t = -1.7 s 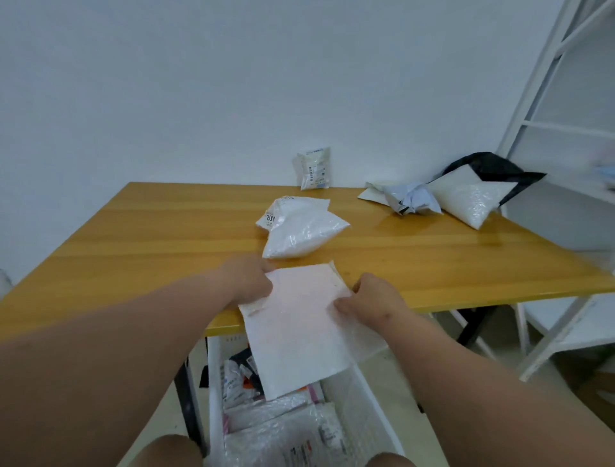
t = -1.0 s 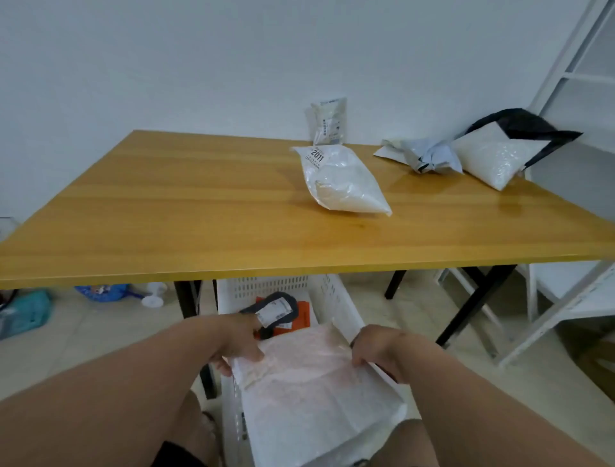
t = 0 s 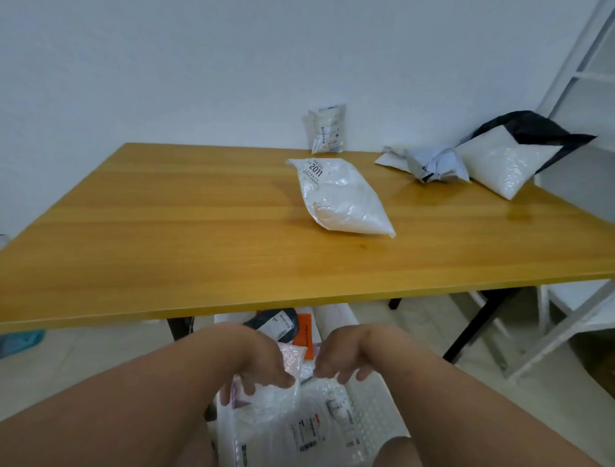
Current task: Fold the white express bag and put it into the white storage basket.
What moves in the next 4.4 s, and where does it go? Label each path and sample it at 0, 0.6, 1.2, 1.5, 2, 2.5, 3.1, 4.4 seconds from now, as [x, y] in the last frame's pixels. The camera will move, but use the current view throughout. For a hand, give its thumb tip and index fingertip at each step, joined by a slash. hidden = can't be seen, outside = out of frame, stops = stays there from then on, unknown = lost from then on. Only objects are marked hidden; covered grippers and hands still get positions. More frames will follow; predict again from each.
white express bag printed 2011: [340, 197] [332, 186] [298, 226] [303, 232] [305, 238] [301, 240] [301, 242] [293, 249]
left hand: [282, 382]/[277, 366] [305, 211]/[298, 198] [297, 207]/[288, 189] [296, 208]/[292, 210] [299, 224]/[296, 199] [298, 229]/[296, 207] [297, 232]/[294, 211] [244, 224]/[248, 201]
right hand: [317, 372]/[323, 366] [325, 233]/[351, 168] [334, 240]/[312, 233] [310, 221]/[318, 207] [309, 228]/[315, 208] [305, 232]/[313, 214] [305, 235]/[312, 218] [333, 228]/[350, 232]

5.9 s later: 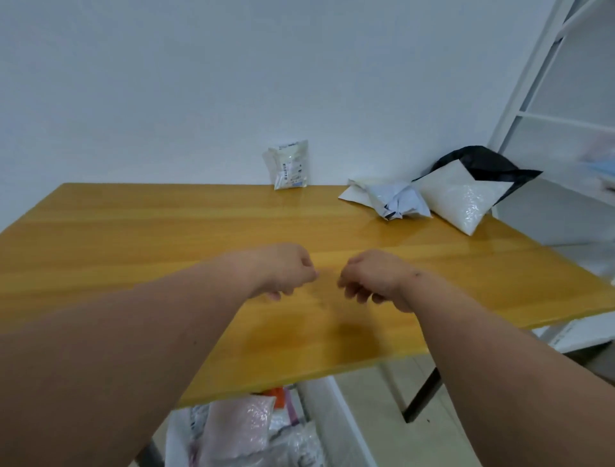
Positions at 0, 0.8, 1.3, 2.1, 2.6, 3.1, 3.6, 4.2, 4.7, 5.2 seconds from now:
bluish-white plastic express bag: [400, 200] [396, 197] [341, 201] [299, 238] [294, 265] [293, 273] [294, 256] [278, 285] [276, 386] outside
left hand: [319, 270]/[312, 276] [340, 209]/[331, 211] [325, 195]/[318, 211] [295, 222]/[283, 221] [290, 259]/[289, 241] [287, 266]/[281, 259] [292, 236]/[288, 233] [265, 261]/[235, 234] [245, 358]/[227, 333] outside/[229, 442]
right hand: [342, 281]/[342, 289] [388, 218]/[382, 217] [331, 215]/[316, 217] [304, 218]/[312, 222] [298, 253]/[305, 261] [299, 257]/[309, 262] [300, 246]/[304, 239] [313, 263]/[319, 248] [330, 360]/[313, 356] [299, 466]/[297, 462]

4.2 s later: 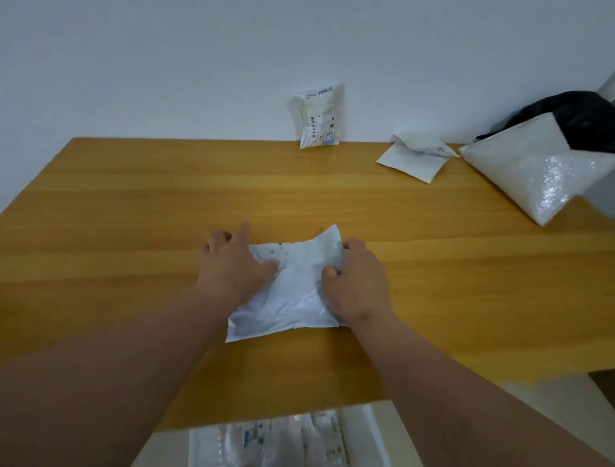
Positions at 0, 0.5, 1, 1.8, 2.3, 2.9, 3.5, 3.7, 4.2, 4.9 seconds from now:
bluish-white plastic express bag: [290, 287] [295, 304] [288, 402] [276, 409] stops
plain white square mailer: [411, 163] [411, 163] [411, 163] [411, 163] [411, 163] [375, 189] [325, 239] [325, 240] [326, 239] [308, 258]
left hand: [277, 257]/[245, 220] [237, 402]/[222, 361] outside/[232, 440] [327, 261]/[318, 258] [362, 205]/[357, 188] [374, 184]/[368, 165] [334, 217]/[330, 203] [333, 220]/[329, 200] [332, 223]/[328, 204] [293, 248]/[278, 226]
right hand: [333, 266]/[342, 245] [335, 414]/[317, 401] outside/[299, 464] [328, 270]/[323, 277] [397, 189]/[398, 178] [386, 207]/[384, 202] [329, 232]/[334, 222] [330, 240]/[334, 222] [329, 232]/[335, 228] [332, 246]/[338, 238]

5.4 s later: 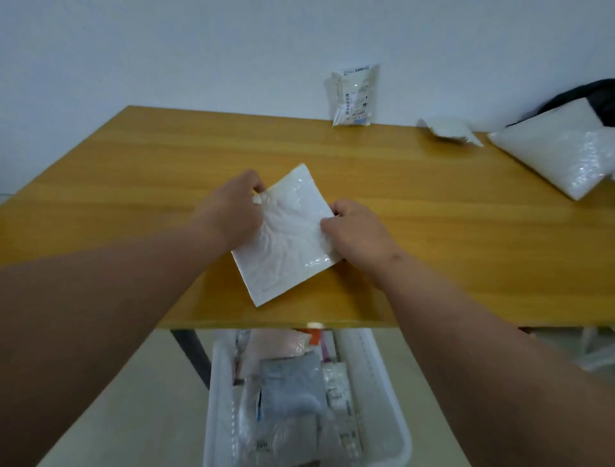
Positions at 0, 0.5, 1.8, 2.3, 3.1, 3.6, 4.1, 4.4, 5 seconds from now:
plain white square mailer: [286, 234] [288, 416] [274, 361] stops
small white labeled mailer: [451, 130] [451, 130] [451, 130] [451, 130] [451, 128] [392, 169] [387, 170] [386, 175] [385, 175]
left hand: [256, 196]/[264, 193] [248, 359]/[259, 360] [344, 347]/[325, 357] [369, 184]/[366, 173] [389, 149]/[386, 145] [403, 123]/[391, 115] [385, 155]/[378, 146] [380, 169]/[379, 150] [379, 170]/[377, 150]
right hand: [329, 225]/[322, 227] [332, 425]/[322, 413] [362, 333]/[349, 346] [403, 179]/[398, 174] [442, 143]/[438, 126] [417, 158]/[408, 147] [395, 146]/[392, 153] [392, 147]/[392, 154] [379, 162]/[385, 163]

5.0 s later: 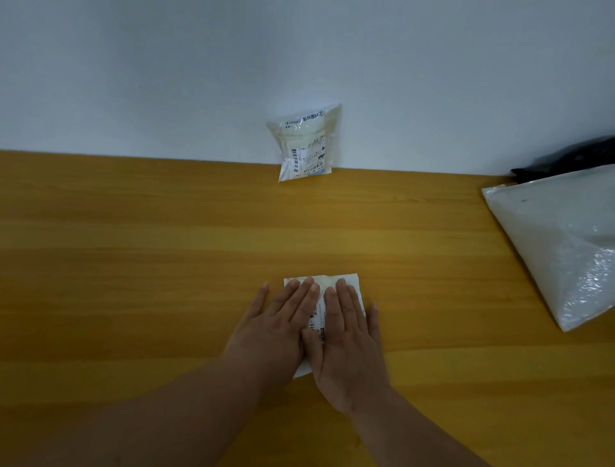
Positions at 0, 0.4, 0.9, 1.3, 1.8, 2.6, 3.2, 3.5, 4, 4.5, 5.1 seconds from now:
small white labeled mailer: [324, 321] [325, 311] [304, 324] [287, 335] [270, 328] [243, 439] [263, 416] [271, 407] stops
small glossy cream-white labeled mailer: [306, 143] [306, 143] [306, 143] [306, 143] [306, 143] [306, 143] [306, 143] [306, 143] [306, 143] [305, 144] [295, 182]
left hand: [310, 334]/[315, 285] [317, 327]/[275, 283] [303, 354]/[296, 335] [271, 399]/[274, 367] outside/[219, 429] outside outside outside [267, 274]/[254, 242] [284, 165]/[255, 143] [289, 194]/[286, 187]
right hand: [310, 325]/[331, 285] [341, 309]/[370, 287] [302, 349]/[308, 325] [280, 383]/[287, 351] [245, 448]/[244, 424] outside outside outside [298, 270]/[293, 260] [317, 164]/[338, 145] [307, 188]/[314, 192]

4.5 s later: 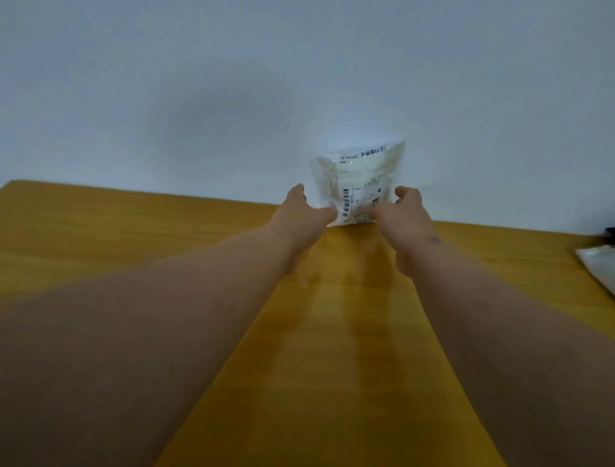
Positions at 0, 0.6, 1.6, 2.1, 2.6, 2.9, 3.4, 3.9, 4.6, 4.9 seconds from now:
small glossy cream-white labeled mailer: [357, 185] [345, 227] [275, 402] [277, 401] [277, 412] [268, 425] outside hidden outside outside
left hand: [335, 205]/[299, 182] [339, 241]/[334, 233] [271, 433]/[267, 355] [275, 425]/[270, 356] [256, 407]/[215, 351] [235, 428]/[211, 363] outside unknown
right hand: [373, 206]/[397, 187] [361, 235]/[369, 240] [265, 449]/[288, 372] [257, 460]/[286, 370] [310, 414]/[340, 364] [310, 440]/[357, 364] outside unknown

